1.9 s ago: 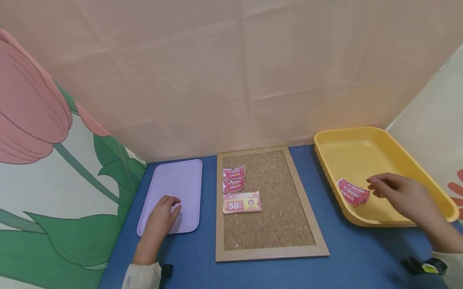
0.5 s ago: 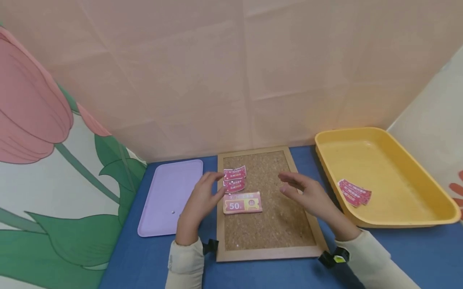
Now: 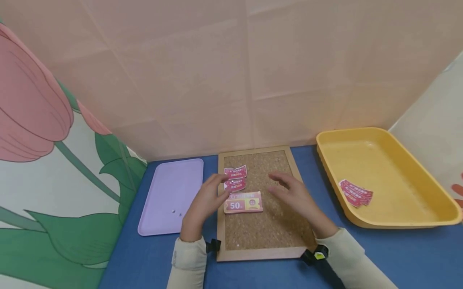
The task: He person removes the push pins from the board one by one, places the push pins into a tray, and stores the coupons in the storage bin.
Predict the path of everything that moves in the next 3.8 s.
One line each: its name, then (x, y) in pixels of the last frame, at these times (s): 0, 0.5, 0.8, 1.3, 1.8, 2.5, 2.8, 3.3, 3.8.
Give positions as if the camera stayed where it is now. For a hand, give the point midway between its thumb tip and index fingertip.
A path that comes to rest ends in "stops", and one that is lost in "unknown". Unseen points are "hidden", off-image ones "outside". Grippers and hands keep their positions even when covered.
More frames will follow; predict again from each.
left hand: (238, 184) (241, 187) (241, 188) (241, 190) (241, 193) stops
right hand: (277, 180) (269, 182) (261, 183) (265, 186) (265, 191) stops

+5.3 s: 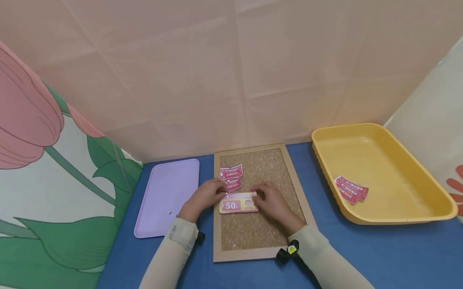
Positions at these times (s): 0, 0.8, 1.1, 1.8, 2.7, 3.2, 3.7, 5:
small metal push pin: hidden hidden hidden (226, 194) (226, 193) (226, 194) (226, 192) (207, 188)
left hand: (235, 193) (235, 193) (235, 192) (235, 193) (234, 193) (234, 193) (234, 193) (216, 190)

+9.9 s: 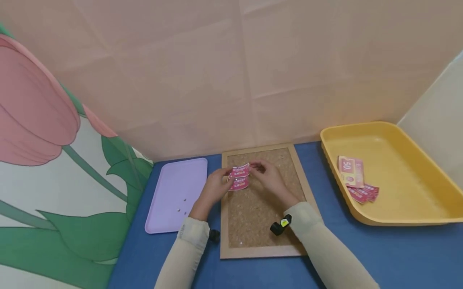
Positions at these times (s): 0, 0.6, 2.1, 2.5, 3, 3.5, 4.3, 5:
right hand: (259, 165) (257, 173) (257, 179) (257, 180) (256, 181) stops

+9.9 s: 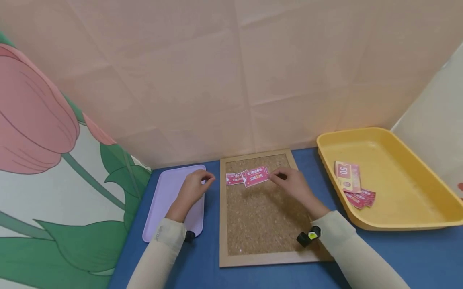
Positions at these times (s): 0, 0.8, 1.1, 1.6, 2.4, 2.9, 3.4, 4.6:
small pink coupon: (255, 177) (309, 156) (327, 159) (352, 164) (357, 174) (355, 181) stops
small metal push pin: (214, 178) (193, 186) (189, 188) (183, 194) (179, 196) stops
left hand: (222, 180) (201, 186) (197, 189) (190, 195) (186, 198) (191, 193) (203, 185) (232, 174)
right hand: (279, 176) (334, 159) (353, 162) (379, 167) (387, 174) (384, 169) (355, 159) (288, 163)

